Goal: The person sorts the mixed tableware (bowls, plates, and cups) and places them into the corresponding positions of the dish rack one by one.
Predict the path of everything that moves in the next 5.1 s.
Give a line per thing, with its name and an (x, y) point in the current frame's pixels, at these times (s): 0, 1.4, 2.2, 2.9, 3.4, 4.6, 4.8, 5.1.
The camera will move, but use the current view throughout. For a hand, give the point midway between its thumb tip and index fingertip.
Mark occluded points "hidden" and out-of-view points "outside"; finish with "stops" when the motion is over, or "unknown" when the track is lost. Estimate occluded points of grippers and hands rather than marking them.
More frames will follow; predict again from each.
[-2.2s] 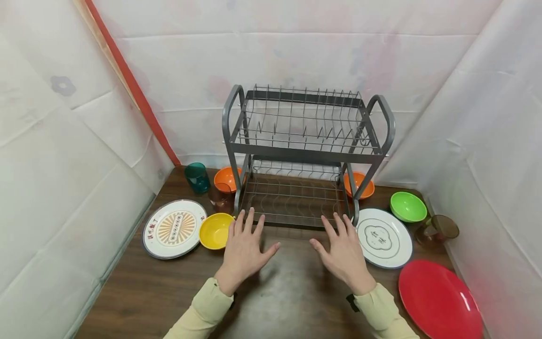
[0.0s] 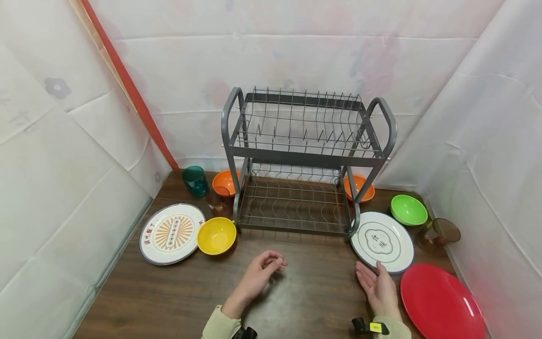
white plate with dark flower outline: (381, 242) (390, 247) (405, 251) (364, 270) (341, 279) (296, 266) (293, 265) (291, 260)
left hand: (274, 260) (243, 248) (238, 244) (255, 258) (260, 262) (259, 250) (257, 246) (258, 239)
right hand: (373, 264) (387, 269) (421, 283) (400, 275) (373, 271) (320, 263) stops

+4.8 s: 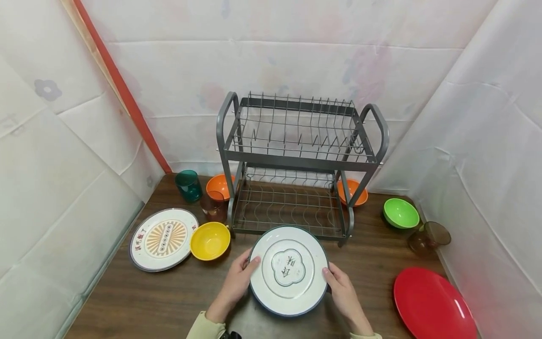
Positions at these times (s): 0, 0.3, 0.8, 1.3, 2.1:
white plate with dark flower outline: (288, 269) (286, 264) (282, 256) (271, 242) (231, 164)
left hand: (251, 251) (253, 244) (253, 233) (242, 220) (172, 158)
right hand: (313, 266) (311, 265) (302, 266) (297, 276) (309, 274)

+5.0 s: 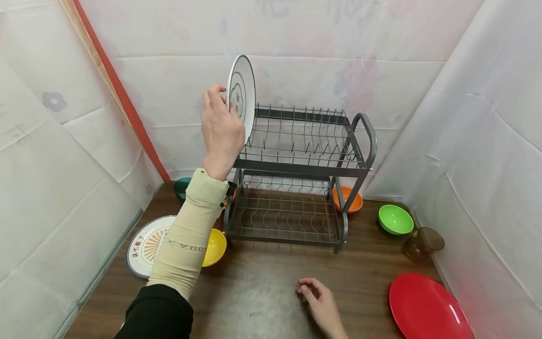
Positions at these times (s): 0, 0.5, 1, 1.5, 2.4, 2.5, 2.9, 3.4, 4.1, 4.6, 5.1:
white plate with orange sunburst: (152, 246) (152, 246) (152, 246) (152, 246) (152, 246) (152, 246) (152, 246) (152, 246) (167, 238) (166, 241) (166, 243)
left hand: (220, 96) (221, 98) (219, 102) (222, 108) (196, 175) (195, 188) (191, 228) (148, 245) (125, 270) unknown
right hand: (293, 286) (300, 281) (303, 280) (318, 274) (324, 270) (323, 271) (316, 273) (319, 271) (337, 271) stops

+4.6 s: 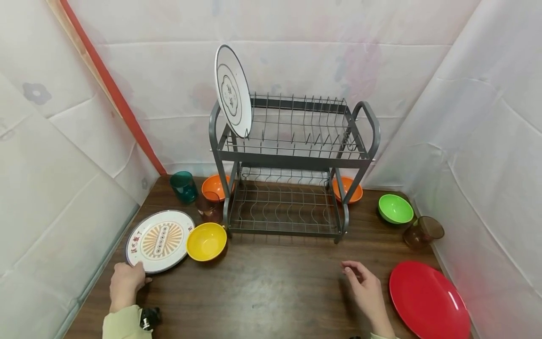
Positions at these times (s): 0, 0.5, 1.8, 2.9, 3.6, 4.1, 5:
white plate with orange sunburst: (160, 241) (159, 242) (158, 232) (219, 255) (256, 269) (273, 271) (282, 273)
right hand: (338, 266) (336, 268) (319, 276) (324, 276) (305, 279) stops

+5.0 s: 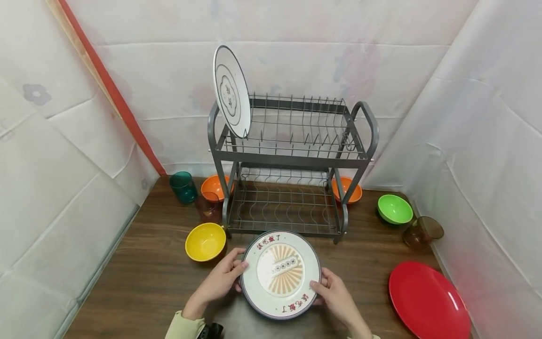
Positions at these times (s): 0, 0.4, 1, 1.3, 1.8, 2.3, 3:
white plate with orange sunburst: (280, 273) (285, 263) (296, 237) (304, 219) (318, 182) (321, 134) (288, 99)
left hand: (242, 258) (244, 258) (243, 262) (235, 258) (202, 241) (214, 244) (237, 255)
right hand: (303, 278) (307, 271) (320, 244) (332, 223) (364, 181) (368, 113) (296, 83)

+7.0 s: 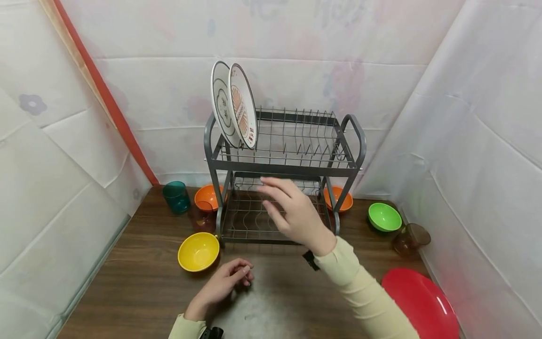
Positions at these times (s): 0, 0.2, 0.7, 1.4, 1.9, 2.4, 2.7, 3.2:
red plate: (423, 303) (423, 303) (423, 303) (423, 303) (423, 303) (423, 303) (422, 306) (409, 296)

